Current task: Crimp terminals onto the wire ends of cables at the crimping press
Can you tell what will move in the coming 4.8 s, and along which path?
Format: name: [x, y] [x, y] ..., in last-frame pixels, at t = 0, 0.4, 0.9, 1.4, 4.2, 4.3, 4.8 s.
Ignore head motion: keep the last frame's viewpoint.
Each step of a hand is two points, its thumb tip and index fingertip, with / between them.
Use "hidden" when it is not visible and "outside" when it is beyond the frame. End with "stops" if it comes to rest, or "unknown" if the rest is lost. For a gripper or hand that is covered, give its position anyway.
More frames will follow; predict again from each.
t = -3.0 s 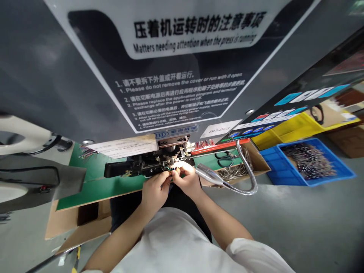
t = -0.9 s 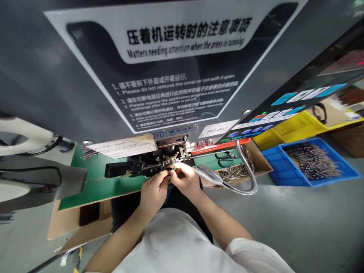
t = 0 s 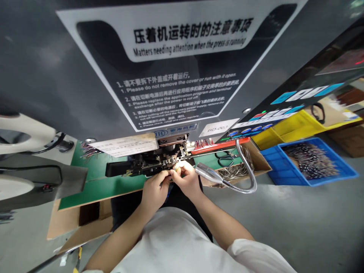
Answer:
left hand: [169, 177]/[172, 174] [168, 177]/[172, 175] [168, 178]/[171, 175] [167, 176]/[170, 174] [97, 155]/[100, 153] [100, 155]/[101, 152] [106, 153]/[105, 152]
right hand: [171, 170]/[176, 171] [171, 171]/[174, 171] [172, 171]/[172, 172] [171, 170]/[167, 166] [194, 199]/[190, 200] [179, 205]/[174, 206] [167, 208]/[165, 208]

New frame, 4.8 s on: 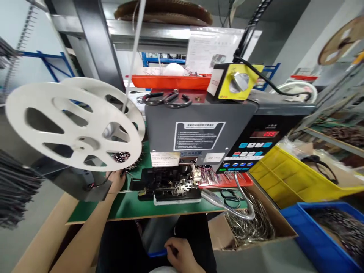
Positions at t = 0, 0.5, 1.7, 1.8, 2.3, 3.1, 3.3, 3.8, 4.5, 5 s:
short black multi-wire cable: hidden [115, 208] [165, 222] [167, 218] [167, 218] [171, 212] [174, 213] [178, 201] stops
left hand: [124, 173]/[123, 172] [115, 209]/[118, 204] [164, 220]/[166, 224] [165, 220]/[170, 220] [170, 219]/[171, 220] [173, 214]/[173, 214] [177, 216]/[177, 217] [183, 202]/[180, 206] [183, 201]/[183, 202] [180, 201]/[182, 201]

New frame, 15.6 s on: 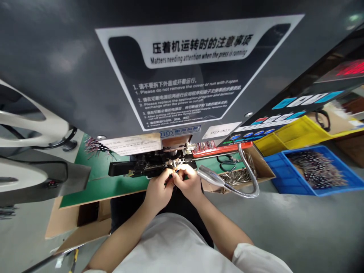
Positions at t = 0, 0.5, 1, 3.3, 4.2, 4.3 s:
short black multi-wire cable: [171, 175] [171, 177] [171, 175] hidden [99, 166] [99, 166]
right hand: [174, 173]/[174, 170] [175, 173]/[171, 169] [175, 172]/[171, 169] [171, 209]/[169, 210] [155, 199]/[155, 199] [157, 200]/[157, 199]

